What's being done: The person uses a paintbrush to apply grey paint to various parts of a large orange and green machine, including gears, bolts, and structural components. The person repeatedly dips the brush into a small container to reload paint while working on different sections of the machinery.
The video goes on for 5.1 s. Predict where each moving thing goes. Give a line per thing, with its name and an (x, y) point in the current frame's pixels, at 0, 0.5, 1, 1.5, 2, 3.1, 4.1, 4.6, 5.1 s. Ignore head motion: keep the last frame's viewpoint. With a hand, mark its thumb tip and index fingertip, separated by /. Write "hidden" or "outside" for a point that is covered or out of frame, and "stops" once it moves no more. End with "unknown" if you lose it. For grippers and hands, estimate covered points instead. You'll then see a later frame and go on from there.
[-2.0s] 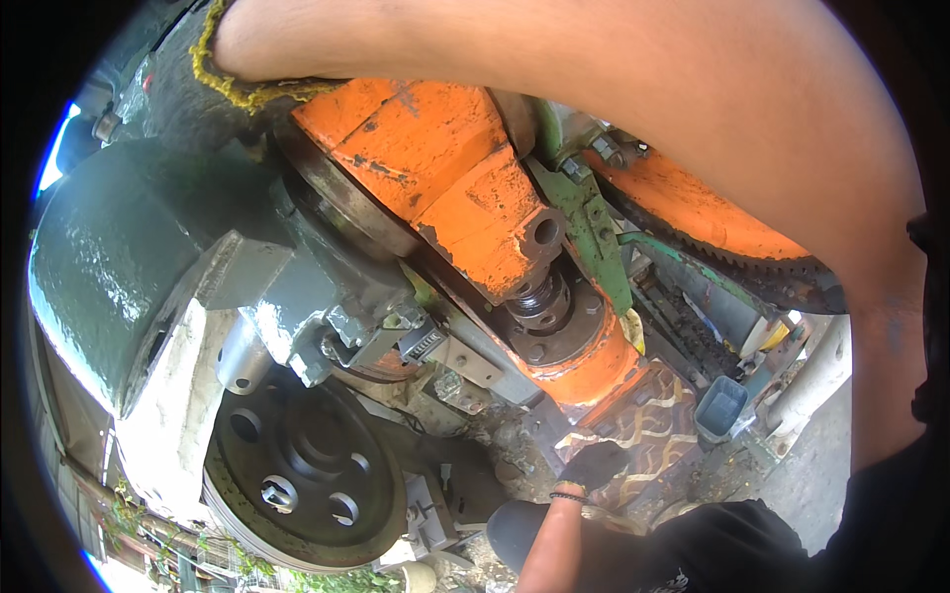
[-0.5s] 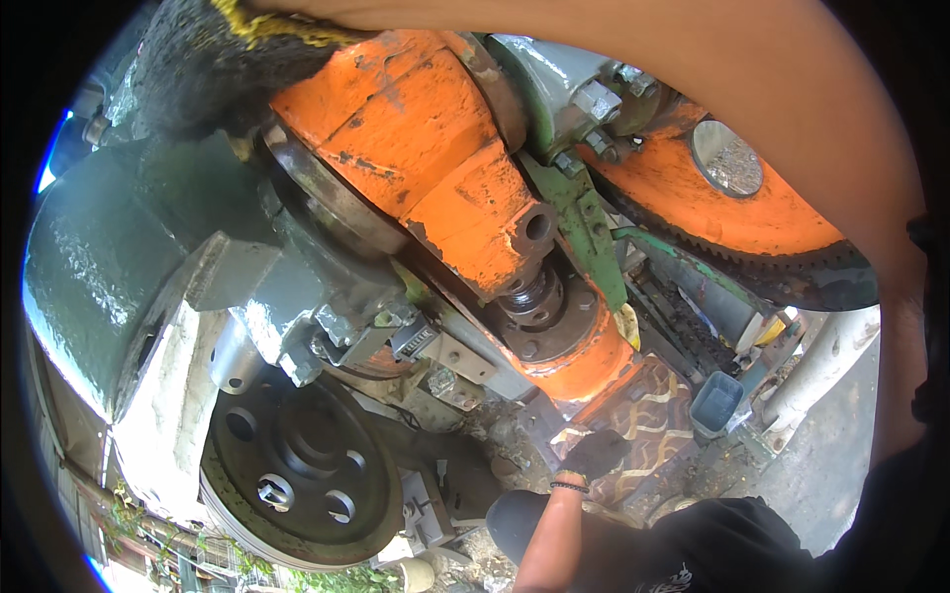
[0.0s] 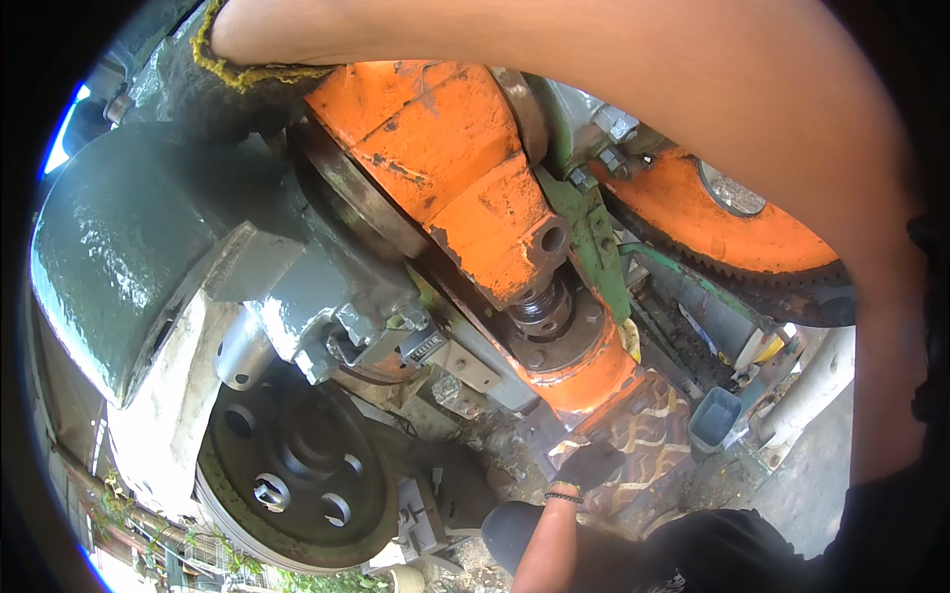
paintbrush with red-tipped wooden handle: hidden hidden (252, 154) (460, 307) (712, 434) (672, 419) (334, 334) (345, 345) (339, 368)
left hand: (614, 460)/(612, 460) (605, 463)/(605, 465) (606, 463)/(608, 463) (622, 461)/(613, 456) (605, 484)/(602, 481) (546, 531)/(541, 519) (558, 522)/(552, 514) stops
right hand: (591, 451)/(602, 449) (582, 453)/(594, 443) (544, 432)/(545, 414) (553, 424)/(487, 406) (716, 451)/(712, 429) (693, 443)/(683, 422) (355, 357)/(314, 344) (365, 381)/(332, 339) (372, 386)/(311, 386)

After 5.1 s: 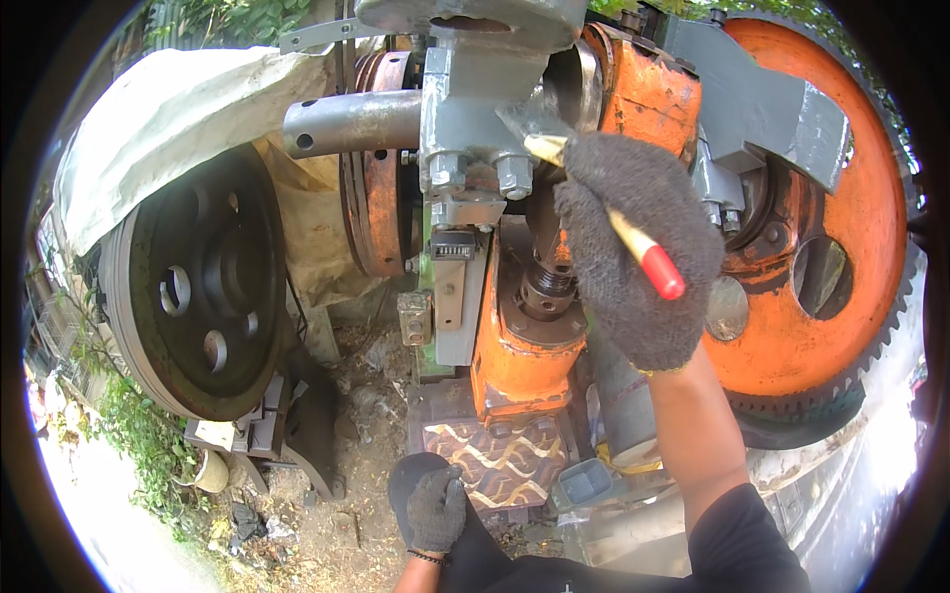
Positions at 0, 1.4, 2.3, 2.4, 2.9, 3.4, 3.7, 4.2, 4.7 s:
paintbrush with red-tipped wooden handle: (586, 185) (599, 221) (559, 227) (565, 251) (525, 189) (508, 250) (489, 244) (495, 215) (570, 238)
left hand: (455, 482)/(453, 469) (456, 488)/(454, 476) (460, 477)/(458, 464) (460, 476)/(456, 463) (471, 478)/(469, 467) (482, 480)/(481, 469) (485, 484)/(484, 472) (483, 487)/(482, 477) (477, 492)/(476, 481)
right hand: (568, 216)/(571, 175) (614, 281)/(565, 238) (581, 265)/(522, 222) (582, 286)/(522, 244) (546, 258)/(488, 209) (528, 281)/(462, 244) (509, 274)/(439, 234) (510, 282)/(458, 240) (575, 275)/(544, 231)

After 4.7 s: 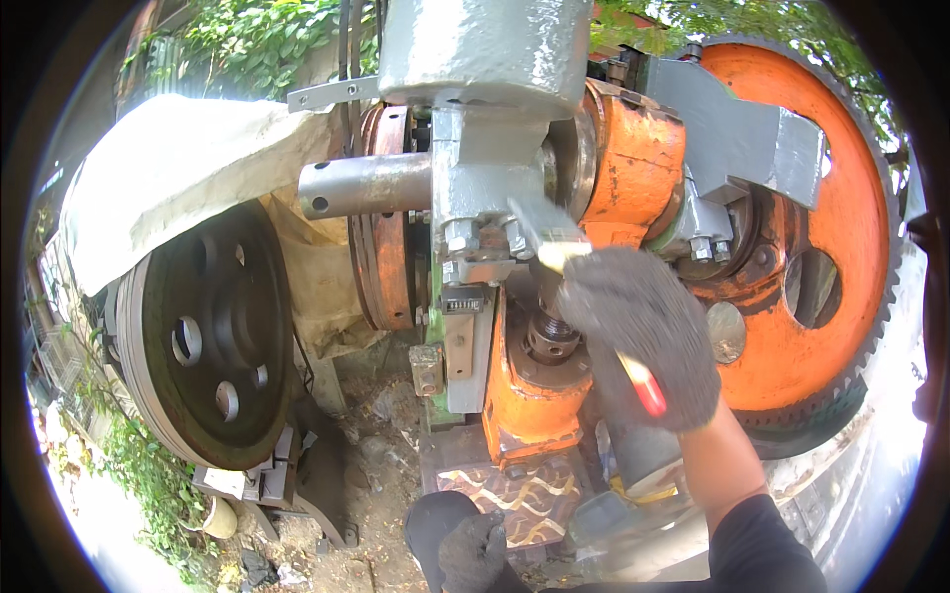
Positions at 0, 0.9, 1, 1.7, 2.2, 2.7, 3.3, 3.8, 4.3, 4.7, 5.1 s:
paintbrush with red-tipped wooden handle: (586, 294) (709, 255) (685, 187) (663, 208) (645, 283) (699, 224) (637, 533) (630, 502) (618, 453) (599, 392) (602, 302)
left hand: (504, 530)/(503, 520) (499, 534)/(498, 522) (497, 534)/(497, 522) (506, 536)/(505, 524) (510, 539)/(510, 527) (510, 538)/(507, 526) (506, 523)/(504, 510) (509, 513)/(506, 503) (498, 517)/(494, 507) (489, 523)/(484, 514) (463, 529)/(459, 522)
right hand: (592, 325)/(564, 291) (688, 250)/(693, 210) (670, 192)/(668, 160) (636, 199)/(650, 167) (630, 274)/(637, 244) (687, 238)/(704, 192) (639, 541)/(639, 531) outside (622, 574)/(619, 568) (617, 416)/(606, 390) (610, 322)/(613, 294)

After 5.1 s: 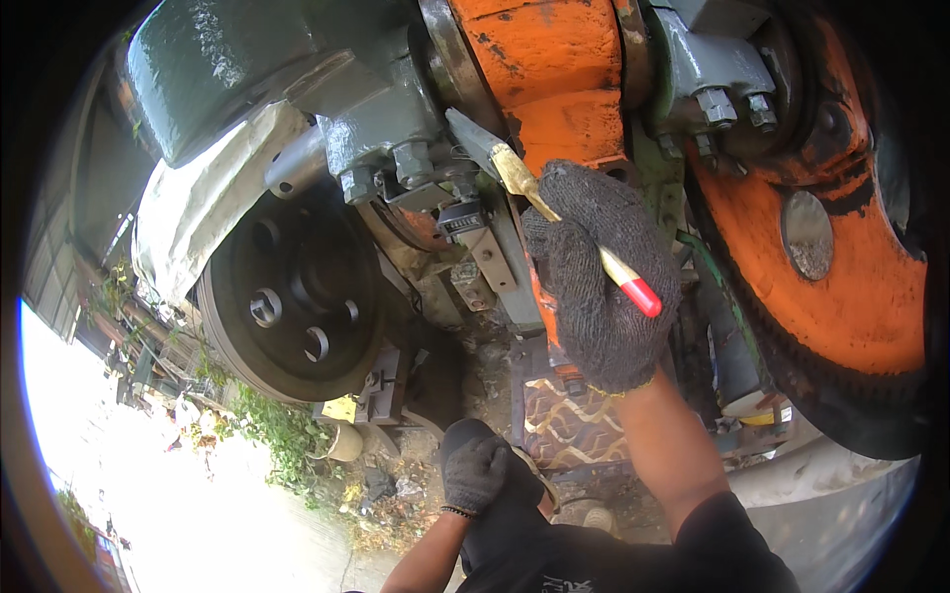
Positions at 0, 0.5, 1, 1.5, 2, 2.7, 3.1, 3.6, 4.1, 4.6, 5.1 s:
paintbrush with red-tipped wooden handle: (546, 209) (536, 216) (607, 430) (668, 482) (568, 361) (507, 277) (503, 262) (505, 274) (524, 272) (528, 253) (528, 251)
left hand: (503, 448)/(502, 440) (498, 453)/(499, 445) (501, 463)/(503, 450) (534, 458)/(534, 447) (524, 467)/(524, 451) (499, 479)/(496, 465) stops
right hand: (565, 234)/(561, 195) (549, 246)/(546, 210) (615, 448)/(616, 434) (671, 486)/(671, 477) (578, 388)/(577, 362) (508, 282)/(508, 258) (500, 280)/(500, 252) (502, 287)/(501, 261) (523, 278)/(527, 255) (526, 278)/(525, 252) (522, 270)/(522, 243)

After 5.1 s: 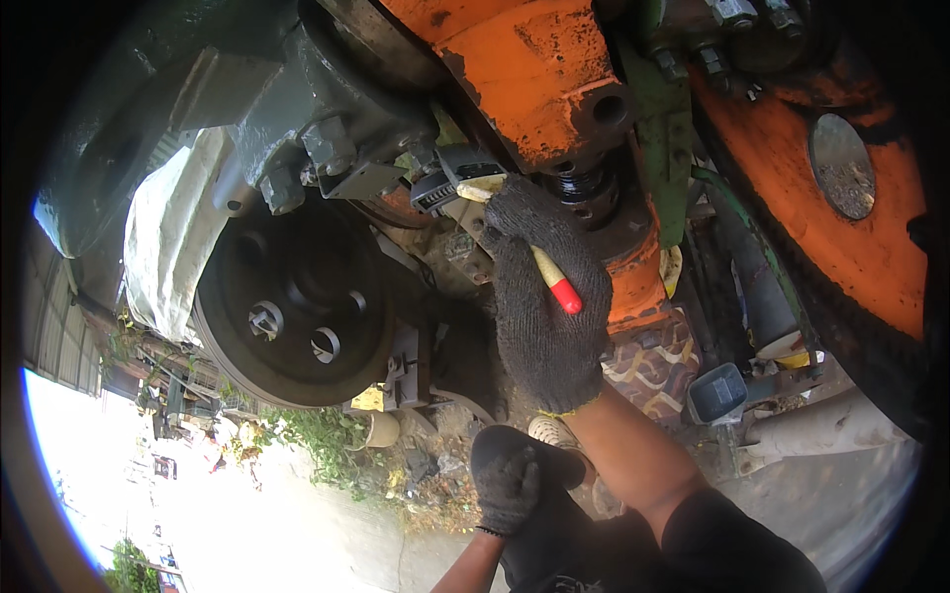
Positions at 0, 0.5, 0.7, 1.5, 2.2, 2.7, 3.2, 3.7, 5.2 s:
paintbrush with red-tipped wooden handle: (508, 222) (487, 244) (480, 231) (510, 245) (479, 212) (466, 202) (486, 220) (484, 238) (448, 243)
right hand: (504, 248)/(498, 214) (485, 266)/(468, 237) (481, 257)/(464, 231) (509, 269)/(496, 232) (483, 239)/(472, 204) (469, 229)/(457, 196) (484, 239)/(479, 208) (481, 266)/(467, 232) (437, 294)/(410, 268)

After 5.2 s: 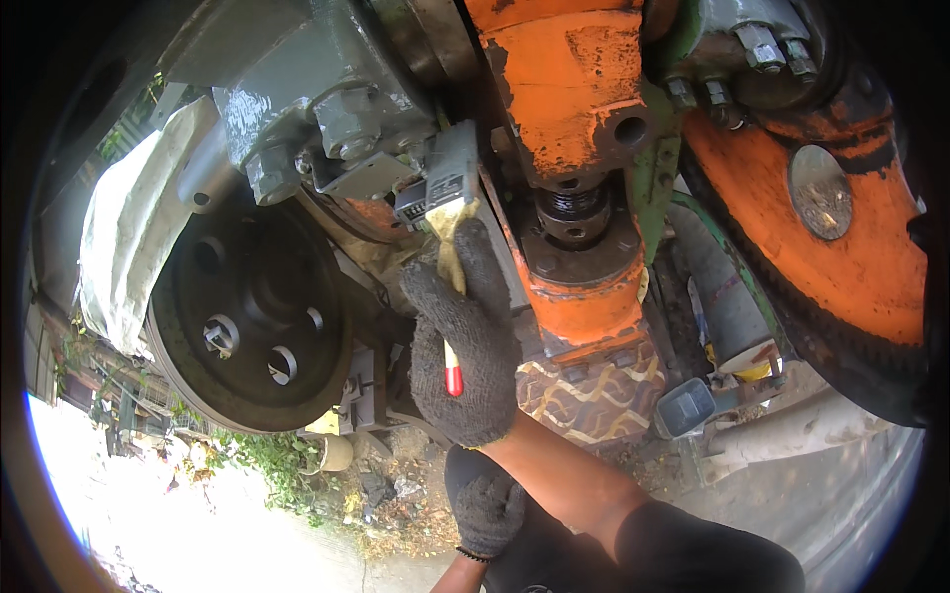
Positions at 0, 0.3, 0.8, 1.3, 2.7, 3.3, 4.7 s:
paintbrush with red-tipped wooden handle: (448, 255) (452, 258) (484, 253) (502, 265) (592, 398) (543, 349) (540, 234)
left hand: (517, 483)/(513, 473) (520, 486)/(516, 476) (522, 485)/(519, 471) (529, 486)/(527, 472) (607, 406)/(600, 405) (613, 387)/(608, 368) (620, 365)/(623, 364)
right hand: (431, 312)/(406, 280) (428, 316)/(409, 284) (483, 291)/(478, 258) (528, 317)/(513, 293) (604, 427)/(583, 408) (563, 380)/(564, 343) (554, 278)/(564, 229)

